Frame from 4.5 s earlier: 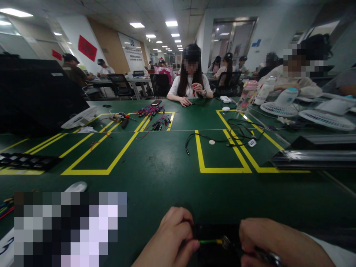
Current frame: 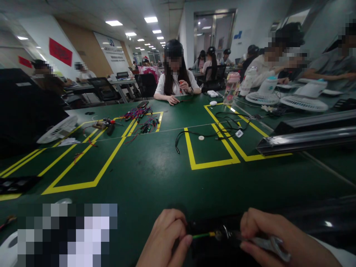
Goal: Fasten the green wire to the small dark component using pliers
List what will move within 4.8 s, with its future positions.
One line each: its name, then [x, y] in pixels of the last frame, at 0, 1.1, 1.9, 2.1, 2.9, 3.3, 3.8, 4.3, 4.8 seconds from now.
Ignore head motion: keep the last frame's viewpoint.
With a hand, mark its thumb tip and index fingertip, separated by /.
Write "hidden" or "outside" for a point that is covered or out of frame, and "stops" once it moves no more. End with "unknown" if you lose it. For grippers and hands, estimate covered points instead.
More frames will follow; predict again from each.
silver open-end wrench: [258, 242] [240, 239] [248, 241] [246, 240] [240, 232] [250, 235] [244, 235] [238, 228] [245, 221]
right hand: [246, 239]/[246, 242] [238, 243]/[235, 247] [241, 242]/[243, 250] [240, 241]/[241, 249] [238, 234]/[233, 242] [240, 236]/[243, 242] [236, 237]/[239, 245] [235, 235]/[231, 242] [234, 230]/[240, 232]

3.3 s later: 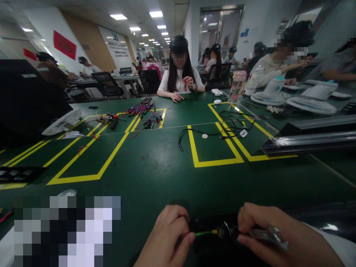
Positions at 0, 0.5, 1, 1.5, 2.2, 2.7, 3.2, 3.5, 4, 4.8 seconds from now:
silver open-end wrench: [256, 234] [249, 233] [244, 226] [251, 219] [249, 234] [250, 236] [253, 230] [248, 238] [253, 232] [260, 223]
right hand: [244, 234]/[248, 240] [240, 235]/[243, 243] [240, 232]/[236, 239] [240, 227]/[246, 230] [243, 237]/[245, 243] [244, 236]/[242, 249] [234, 225]/[242, 224] [231, 229]/[241, 236] unknown

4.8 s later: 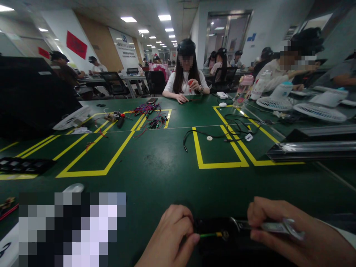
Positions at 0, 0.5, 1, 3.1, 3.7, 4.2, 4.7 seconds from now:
silver open-end wrench: [266, 227] [259, 235] [252, 244] [254, 240] [262, 226] [257, 235] [253, 243]

